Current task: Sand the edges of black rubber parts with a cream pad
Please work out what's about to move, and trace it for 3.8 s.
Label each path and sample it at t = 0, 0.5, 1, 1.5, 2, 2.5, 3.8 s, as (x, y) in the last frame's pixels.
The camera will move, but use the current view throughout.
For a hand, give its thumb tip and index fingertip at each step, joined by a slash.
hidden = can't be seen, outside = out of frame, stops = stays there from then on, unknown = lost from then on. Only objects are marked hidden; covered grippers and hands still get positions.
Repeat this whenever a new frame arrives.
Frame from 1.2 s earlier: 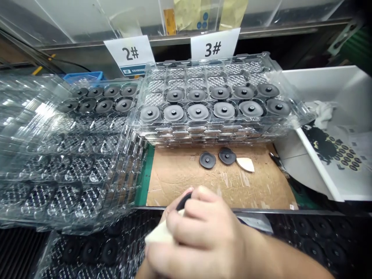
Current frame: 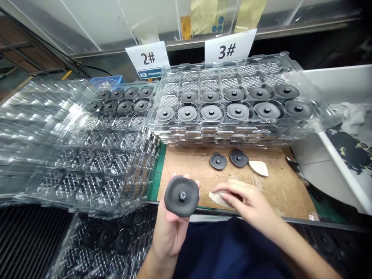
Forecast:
black rubber disc: (182, 196) (212, 206) (233, 198) (241, 189) (311, 216) (309, 230) outside
cream sanding pad: (219, 199) (208, 215) (245, 239) (235, 202) (234, 189) stops
left hand: (175, 207)/(175, 177) (211, 229)/(197, 182) (238, 224)/(216, 176) (237, 199)/(226, 169) (299, 235)/(309, 191) (333, 265)/(277, 185) outside
right hand: (219, 196)/(209, 197) (249, 232)/(232, 222) (261, 236)/(248, 238) (246, 199)/(236, 197) (307, 204)/(300, 196) (334, 250)/(319, 233) outside

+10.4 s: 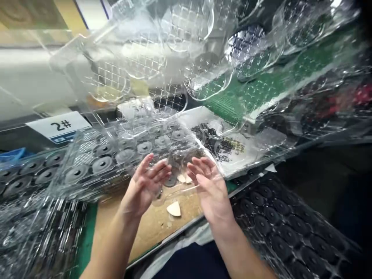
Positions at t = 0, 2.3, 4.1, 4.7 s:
black rubber disc: hidden (169, 179) (169, 179) (149, 227)
clear plastic tray: (203, 89) (350, 271) (229, 210) (229, 210)
left hand: (142, 174)/(151, 154) (200, 208)/(204, 209) (128, 241)/(135, 233) (110, 247)/(120, 219)
right hand: (199, 176)/(205, 161) (354, 255)/(356, 256) unknown

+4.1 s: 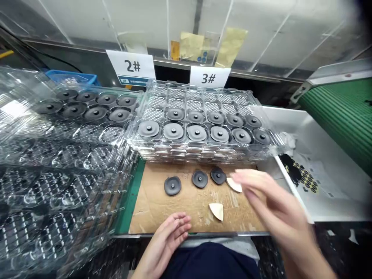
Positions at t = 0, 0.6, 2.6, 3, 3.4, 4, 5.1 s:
black rubber disc: (218, 176) (198, 217) outside (200, 232) (193, 220) (191, 227) (200, 227)
cream sanding pad: (217, 210) hidden (218, 248) (209, 207) (210, 203) (203, 216) (223, 218)
left hand: (179, 220)/(184, 215) (187, 235)/(184, 200) (219, 256)/(218, 219) (195, 245)/(207, 211) (189, 229)/(195, 206) (196, 225)/(192, 198) (207, 239)/(205, 205)

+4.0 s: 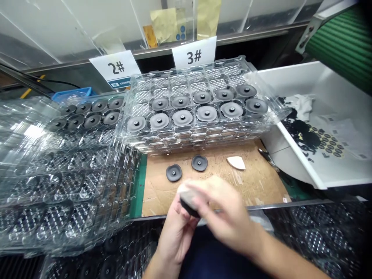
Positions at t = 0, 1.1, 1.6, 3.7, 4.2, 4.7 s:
black rubber disc: (189, 206) (195, 202) (189, 193) (196, 205) (203, 216) (196, 206)
cream sanding pad: (187, 194) (219, 195) (209, 199) (208, 194) (202, 195) hidden
left hand: (183, 203)/(185, 181) (189, 212)/(192, 185) (189, 202)/(183, 179) (186, 212)/(195, 188) (204, 216)/(209, 195) unknown
right hand: (204, 197)/(192, 185) (225, 192)/(216, 184) (216, 203)/(204, 197) (217, 192)/(209, 188) (209, 205)/(191, 206) (206, 209)/(189, 209)

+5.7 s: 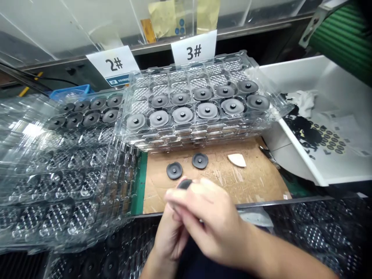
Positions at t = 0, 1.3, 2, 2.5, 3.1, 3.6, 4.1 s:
black rubber disc: (185, 187) (192, 194) (188, 197) (193, 193) (188, 211) (196, 212) hidden
cream sanding pad: hidden (218, 219) (188, 201) (183, 196) (203, 172) (201, 187) (189, 189)
left hand: (185, 204)/(186, 182) (189, 209)/(185, 177) (193, 206)/(187, 181) (192, 209)/(193, 184) (182, 223)/(189, 188) (192, 219)/(196, 190) unknown
right hand: (190, 208)/(175, 199) (220, 212)/(207, 210) (193, 209)/(178, 202) (203, 210)/(186, 204) (208, 175)/(199, 169) (215, 196)/(201, 186) (206, 192)/(189, 194)

